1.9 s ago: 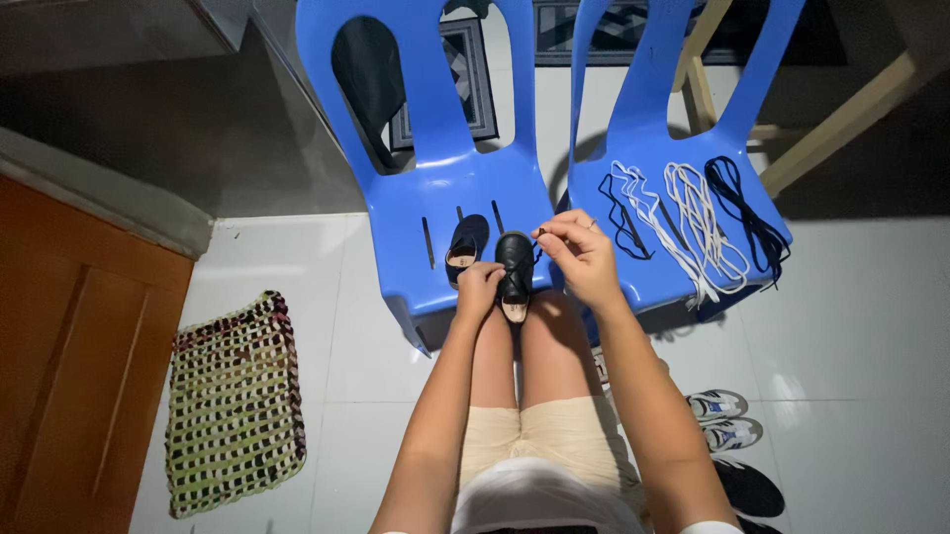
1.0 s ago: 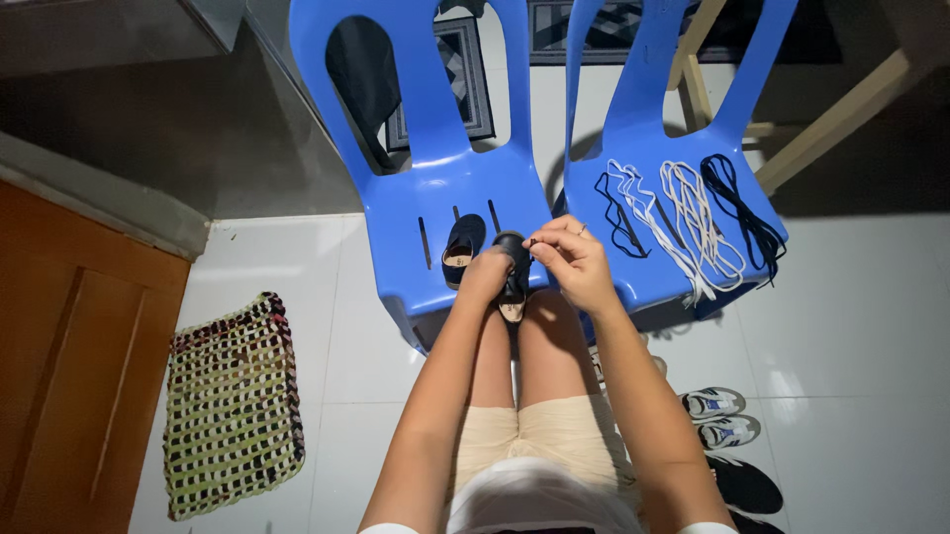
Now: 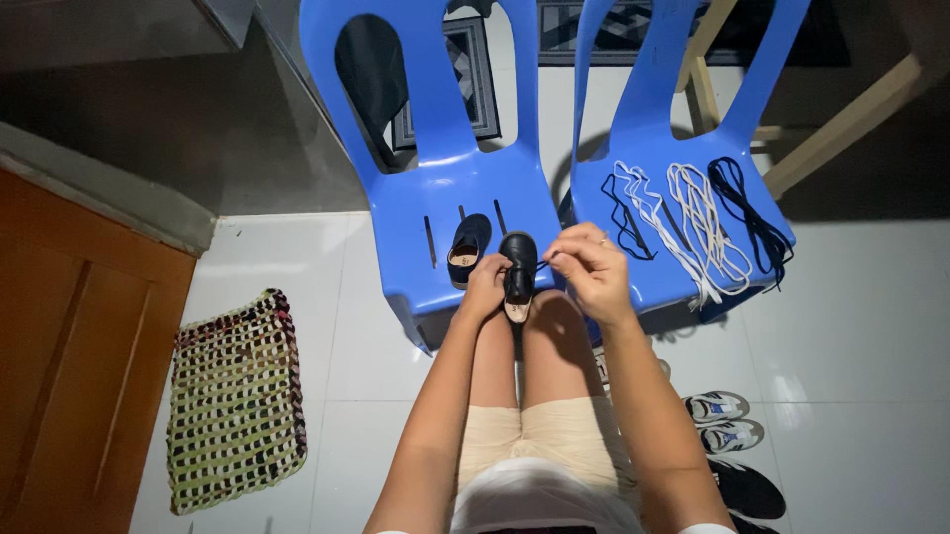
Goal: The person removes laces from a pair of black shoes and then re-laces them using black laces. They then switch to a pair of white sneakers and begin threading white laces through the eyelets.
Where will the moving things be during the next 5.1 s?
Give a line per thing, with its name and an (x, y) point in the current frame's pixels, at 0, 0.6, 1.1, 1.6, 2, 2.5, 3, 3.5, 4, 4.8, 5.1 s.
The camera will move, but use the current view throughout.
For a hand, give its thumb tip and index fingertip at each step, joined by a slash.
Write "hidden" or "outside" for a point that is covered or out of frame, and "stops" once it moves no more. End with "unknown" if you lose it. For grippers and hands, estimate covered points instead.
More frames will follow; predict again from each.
small black shoe: (518, 274) (521, 272) (516, 294) (516, 294) (513, 263) (514, 271) (515, 277) (506, 271) (509, 271) (507, 278) (509, 279)
black shoelace: (536, 266) (584, 251) (541, 235) (525, 237) (540, 270) (538, 263) (515, 280) (509, 271) (514, 270) (503, 294) (486, 319)
left hand: (499, 272)/(507, 263) (514, 275)/(512, 263) (535, 242)/(536, 227) (525, 225)/(523, 217) (525, 287)/(524, 268) (525, 291)/(524, 292) (419, 307)/(426, 321) (515, 289)/(513, 281) (516, 288)/(512, 281) (511, 329)/(503, 332) (456, 357)/(454, 358)
right hand: (553, 255)/(551, 254) (656, 221)/(649, 224) (552, 226)/(547, 220) (532, 222)/(527, 214) (560, 257)/(556, 254) (588, 235)/(572, 243) (571, 237)/(569, 217) (575, 227)/(576, 223) (528, 275)/(533, 270) (533, 268)/(532, 267) (530, 278)/(527, 275)

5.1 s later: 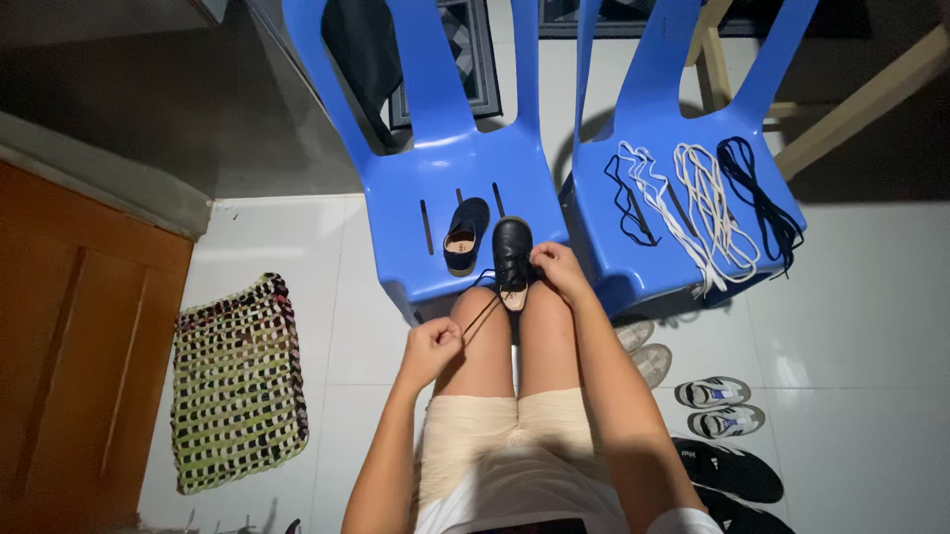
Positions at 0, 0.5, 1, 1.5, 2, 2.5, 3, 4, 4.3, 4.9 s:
black shoelace: (488, 301) (497, 286) (499, 270) (500, 302) (482, 295) (497, 285) (495, 256) (502, 261) (502, 258) (554, 271)
left hand: (457, 340)/(455, 341) (487, 338)/(469, 335) (509, 294)/(504, 298) (498, 273)/(495, 273) (442, 329)/(444, 336) (447, 290)/(451, 291) (485, 251)/(483, 244) (499, 256)/(490, 247) (511, 277)/(504, 247) (510, 274)/(497, 248)
right hand: (533, 258)/(530, 255) (529, 258)/(525, 253) (523, 260)/(529, 257) (515, 268)/(516, 259) (528, 252)/(532, 250) (530, 249)/(533, 249) (523, 258)/(527, 252) (510, 263)/(514, 258) (515, 265)/(518, 259) (652, 282)/(643, 279)

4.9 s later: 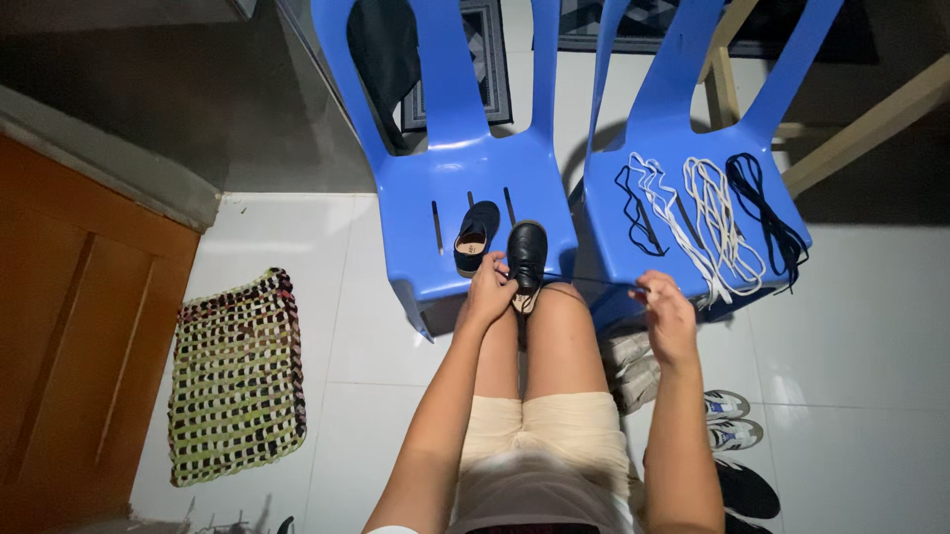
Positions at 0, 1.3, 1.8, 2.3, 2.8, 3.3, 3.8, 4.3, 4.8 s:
black shoelace: (557, 280) (564, 268) (530, 278) (540, 264) (529, 267) (526, 272) (522, 294) (523, 293) (518, 280)
left hand: (512, 282)/(501, 256) (525, 262)/(526, 255) (520, 248)/(519, 241) (530, 272)/(521, 261) (526, 283)/(523, 276) (527, 283)/(524, 280) (514, 344)/(509, 342) (520, 375)/(517, 367) (506, 279)/(502, 274)
right hand: (654, 294)/(645, 291) (609, 284)/(602, 275) (542, 285)/(538, 272) (547, 275)/(550, 274) (539, 271)/(542, 269) (534, 274)/(533, 273) (537, 272)/(534, 268) (536, 288)/(530, 271) (535, 283)/(538, 272)

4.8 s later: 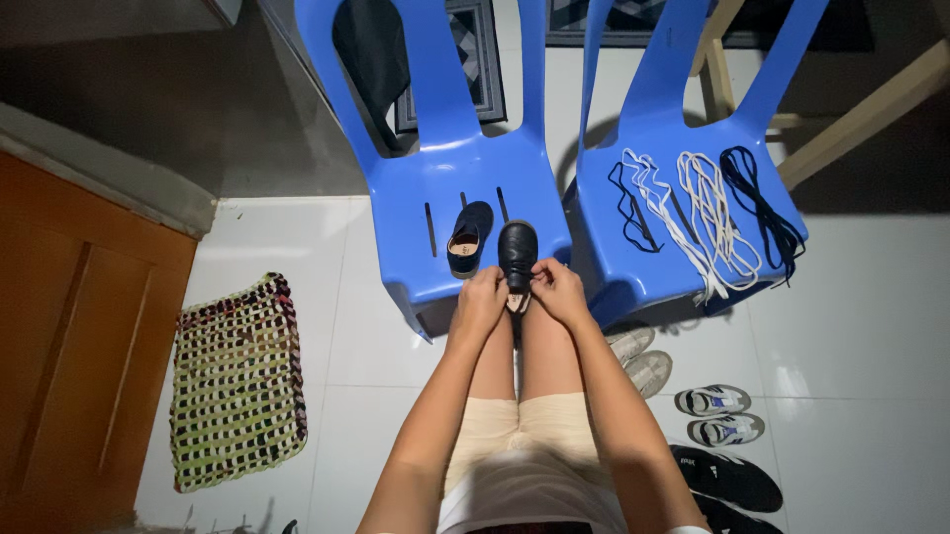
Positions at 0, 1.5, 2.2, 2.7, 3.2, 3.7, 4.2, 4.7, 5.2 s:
black shoelace: (517, 279) (508, 289) (498, 261) (499, 258) (502, 264) (515, 272) (523, 294) (518, 298) (526, 292)
left hand: (505, 279)/(500, 273) (492, 305)/(495, 322) (487, 269)/(488, 264) (497, 267)/(495, 263) (503, 272)/(500, 266) (513, 289)/(503, 260) (508, 288)/(508, 267) (511, 295)/(520, 285) (521, 286)/(524, 279)
right hand: (534, 281)/(537, 270) (537, 281)/(532, 277) (522, 283)/(518, 270) (516, 282)/(518, 269) (514, 285)/(518, 270) (532, 289)/(535, 287) (533, 364)/(535, 359) (528, 302)/(542, 298) (543, 296)/(538, 286)

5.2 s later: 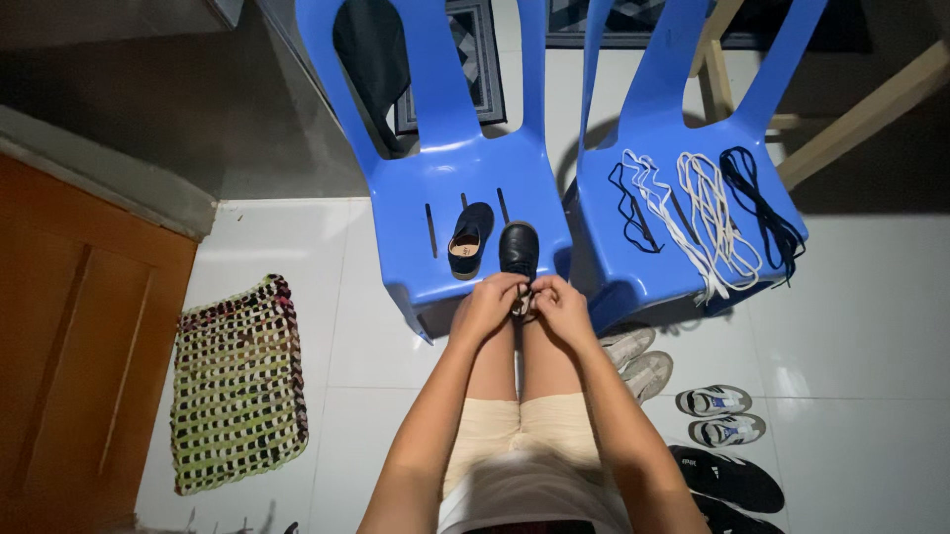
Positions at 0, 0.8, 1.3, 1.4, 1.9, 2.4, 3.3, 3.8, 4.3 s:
black shoelace: (522, 292) (520, 268) (514, 271) (515, 271) (516, 278) (516, 285) (521, 283) (516, 280) (523, 280)
left hand: (518, 286)/(521, 278) (522, 275)/(520, 270) (515, 277)/(502, 255) (511, 273)/(504, 253) (502, 277)/(502, 271) (507, 298)/(498, 284) (509, 277)/(512, 278) (498, 278)/(498, 275) (512, 277)/(518, 276)
right hand: (540, 296)/(535, 286) (522, 262)/(517, 255) (527, 271)/(526, 266) (526, 274)/(524, 273) (532, 279)/(533, 277) (530, 286)/(538, 279) (537, 286)/(540, 285) stops

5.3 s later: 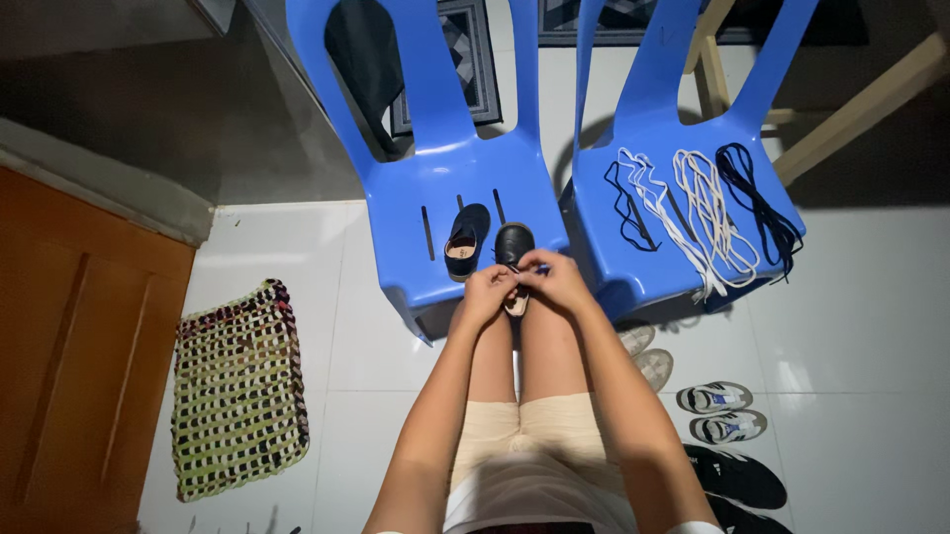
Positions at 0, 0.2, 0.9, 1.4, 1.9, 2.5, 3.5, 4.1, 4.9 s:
small black shoe: (514, 264) (514, 264) (514, 264) (514, 264) (514, 264) (520, 267) (518, 239) (516, 204) (507, 194)
small black shoe: (466, 242) (466, 242) (466, 242) (466, 242) (466, 242) (466, 242) (466, 242) (477, 231) (498, 245)
black shoelace: (514, 274) (517, 279) (520, 278) (521, 278) (519, 275) (521, 277) (518, 246) (512, 203) (506, 194)
left hand: (515, 278)/(514, 282) (513, 280)/(517, 278) (510, 292)/(514, 279) (510, 283)/(512, 275) (509, 287)/(505, 281) (507, 288)/(502, 285) (504, 258)/(493, 236) (464, 239)/(458, 233) (492, 276)/(489, 270)
right hand: (523, 277)/(525, 266) (522, 282)/(521, 274) (525, 278)/(522, 275) (522, 276)/(520, 281) (532, 275)/(531, 267) (543, 277)/(554, 272) (544, 253)/(544, 240) (531, 211)/(536, 202) (524, 264)/(531, 261)

